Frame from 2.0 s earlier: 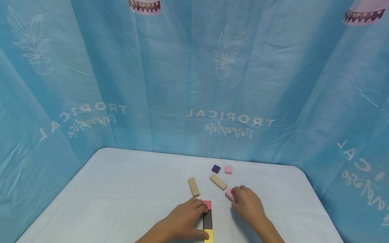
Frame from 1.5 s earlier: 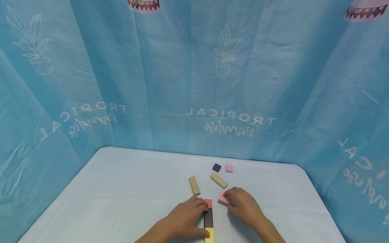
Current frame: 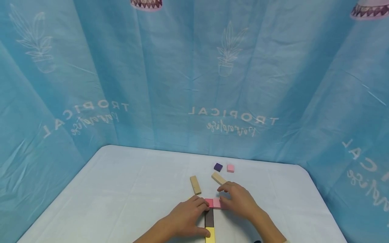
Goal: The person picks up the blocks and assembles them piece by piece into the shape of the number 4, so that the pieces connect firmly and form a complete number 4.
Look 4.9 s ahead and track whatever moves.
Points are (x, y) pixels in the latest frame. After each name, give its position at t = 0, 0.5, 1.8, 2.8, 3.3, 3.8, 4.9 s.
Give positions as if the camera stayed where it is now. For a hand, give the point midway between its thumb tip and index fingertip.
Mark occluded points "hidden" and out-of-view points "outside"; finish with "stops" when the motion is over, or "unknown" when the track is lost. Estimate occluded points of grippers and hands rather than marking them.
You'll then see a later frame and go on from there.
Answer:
plain wooden rectangular block: (220, 180) (219, 179) (217, 182) (209, 186) stops
right hand: (215, 193) (218, 179) (213, 182) (205, 183) (205, 186) (203, 186) (206, 191)

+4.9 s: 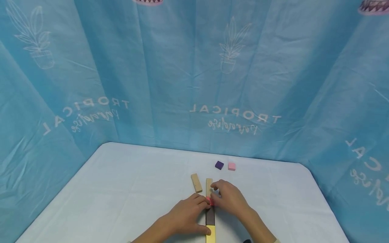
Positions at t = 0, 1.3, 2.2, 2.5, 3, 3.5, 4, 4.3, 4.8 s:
left hand: (207, 219) (208, 218) (207, 217) (206, 216) (206, 213) (200, 205) (201, 196) (200, 192) (195, 183)
right hand: (207, 190) (206, 222) (205, 221) (204, 221) (204, 220) (205, 221) (202, 217) stops

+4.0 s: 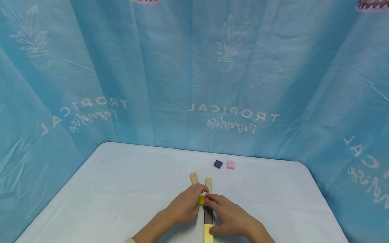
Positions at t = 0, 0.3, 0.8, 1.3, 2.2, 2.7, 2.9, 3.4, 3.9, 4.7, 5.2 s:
dark purple square block: (218, 164) (218, 164) (218, 164) (218, 164) (218, 164) (218, 164) (218, 164) (219, 164) (222, 165) (215, 170) (209, 173)
left hand: (200, 195) (199, 192) (193, 182) (194, 177) (207, 166) (211, 161) (215, 161) (216, 164) (220, 166) (215, 172) (209, 175)

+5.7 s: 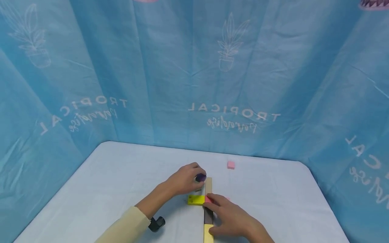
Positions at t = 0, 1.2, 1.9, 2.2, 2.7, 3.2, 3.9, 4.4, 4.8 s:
plain wooden rectangular block: (197, 184) (197, 184) (197, 184) (197, 184) (197, 184) (195, 179) (192, 178) stops
dark purple square block: (201, 178) (182, 197) stops
left hand: (201, 180) (184, 198) (185, 199) (186, 195) (191, 179) (192, 180) (191, 175) stops

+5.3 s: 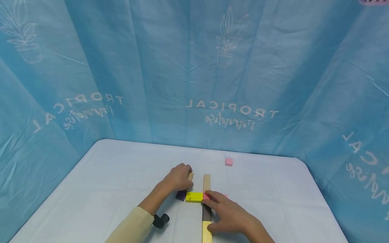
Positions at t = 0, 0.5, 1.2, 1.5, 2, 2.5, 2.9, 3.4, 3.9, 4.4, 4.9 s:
left hand: (187, 178) (187, 178) (187, 179) (187, 179) (192, 172) (200, 168) (207, 165) (215, 164) (222, 163) (225, 160) (227, 159)

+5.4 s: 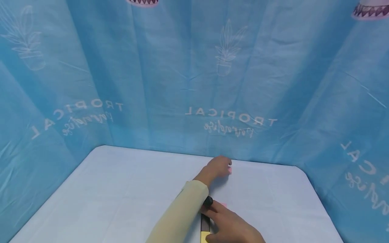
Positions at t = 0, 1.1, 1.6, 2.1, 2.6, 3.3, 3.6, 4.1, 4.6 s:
small pink square block: (229, 170) (222, 170) (215, 168) (207, 169) (201, 170) (199, 171) (197, 172) (195, 174) (194, 175)
left hand: (226, 168) (219, 169) (212, 168) (205, 169) (199, 172) (197, 174) (195, 177) (194, 179) (192, 179)

